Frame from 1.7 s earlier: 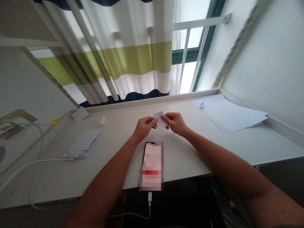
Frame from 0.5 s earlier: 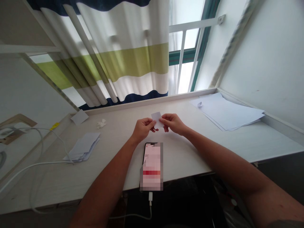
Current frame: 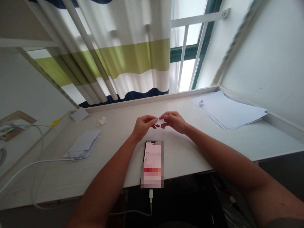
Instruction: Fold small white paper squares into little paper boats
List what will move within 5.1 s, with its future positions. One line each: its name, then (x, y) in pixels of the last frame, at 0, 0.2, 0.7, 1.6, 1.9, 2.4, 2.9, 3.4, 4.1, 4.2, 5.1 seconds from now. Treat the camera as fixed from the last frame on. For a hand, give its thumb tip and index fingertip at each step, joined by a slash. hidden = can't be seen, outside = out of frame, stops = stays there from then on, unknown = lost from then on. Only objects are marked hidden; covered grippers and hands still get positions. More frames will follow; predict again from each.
right hand: (162, 118)/(160, 119) (159, 118)/(158, 118) (158, 119)/(160, 124) (159, 123)/(156, 120) (159, 125)/(156, 121) (158, 125)/(156, 120) (160, 124)/(156, 118) (160, 125)/(156, 120) (157, 122)/(157, 117) (157, 122)/(157, 120) (159, 119)/(158, 120)

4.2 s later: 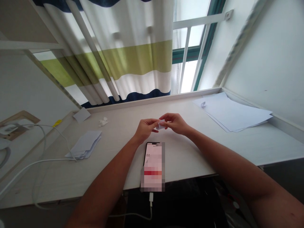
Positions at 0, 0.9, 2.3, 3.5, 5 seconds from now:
small white folding paper: (161, 124) (161, 124) (161, 118) (159, 119) (162, 117)
right hand: (158, 124)/(159, 121) (160, 121)/(159, 121) (158, 121)/(159, 124) (159, 119)/(161, 122) (161, 116)/(164, 119)

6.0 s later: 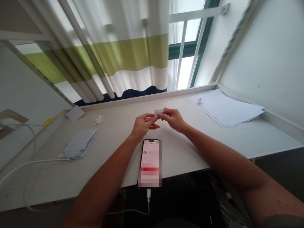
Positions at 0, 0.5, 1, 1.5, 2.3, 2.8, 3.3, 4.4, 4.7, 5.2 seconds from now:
small white folding paper: (159, 113) (159, 114) (157, 113) (155, 117) (155, 123) (156, 122) (152, 123) (152, 128) (150, 129) (150, 122)
left hand: (161, 116)/(157, 116) (161, 116)/(159, 119) (157, 116)/(156, 118) (157, 116)/(156, 118) (157, 117)/(157, 121) (158, 118)/(156, 119) (155, 119)/(151, 119) (158, 125)/(154, 123) (155, 127)/(154, 125) (152, 121)/(152, 120)
right hand: (157, 114)/(159, 119) (157, 114)/(161, 120) (157, 115)/(155, 113) (155, 120)/(154, 117) (155, 120)/(158, 122) (156, 126)/(155, 123) (157, 127)/(153, 127) (160, 129)/(155, 129) (158, 130)/(153, 132) (156, 125)/(153, 124)

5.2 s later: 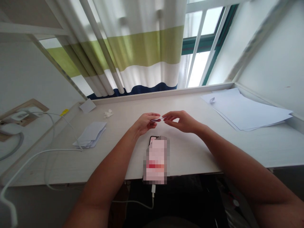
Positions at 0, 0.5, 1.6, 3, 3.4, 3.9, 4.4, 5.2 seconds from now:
small white folding paper: (158, 119) (161, 120) (166, 115) (164, 111) (163, 112) (164, 111) (164, 113) (162, 110)
left hand: (160, 118)/(160, 117) (166, 122)/(166, 120) (169, 119)/(167, 121) (168, 116)/(163, 108) (167, 116)/(163, 110) (166, 113)/(164, 113) (166, 112)/(161, 112) (162, 107)/(157, 110)
right hand: (165, 122)/(161, 121) (164, 123)/(162, 121) (166, 114)/(168, 115) (166, 115)/(166, 110) (166, 115)/(166, 112) (166, 114)/(167, 113) (167, 112)/(168, 115) (170, 106)/(168, 109)

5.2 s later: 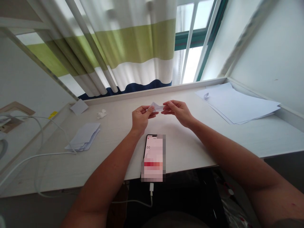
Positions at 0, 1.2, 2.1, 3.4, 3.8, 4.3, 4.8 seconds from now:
left hand: (156, 105)/(152, 108) (164, 115)/(158, 106) (159, 107)/(157, 113) (163, 115)/(157, 108) (161, 111)/(157, 113) (162, 110)/(157, 109) (162, 112)/(156, 108)
right hand: (165, 103)/(163, 106) (159, 114)/(159, 114) (164, 108)/(163, 110) (162, 113)/(159, 112) (162, 112)/(161, 112) (161, 111)/(165, 109) (163, 110)/(165, 107)

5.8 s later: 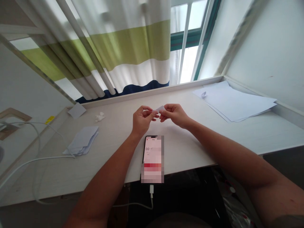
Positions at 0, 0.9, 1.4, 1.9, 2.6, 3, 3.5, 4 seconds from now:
left hand: (160, 111)/(152, 112) (156, 113)/(157, 112) (157, 113)/(157, 109) (159, 114)/(159, 114) (160, 113)/(158, 114) (157, 113)/(156, 114) (162, 115)/(160, 114) (161, 116)/(160, 116)
right hand: (159, 110)/(159, 114) (160, 110)/(160, 112) (161, 108)/(161, 112) (160, 107)/(161, 111) (158, 111)/(160, 112) (157, 117)/(157, 108) (158, 111)/(159, 110) (161, 118)/(162, 116)

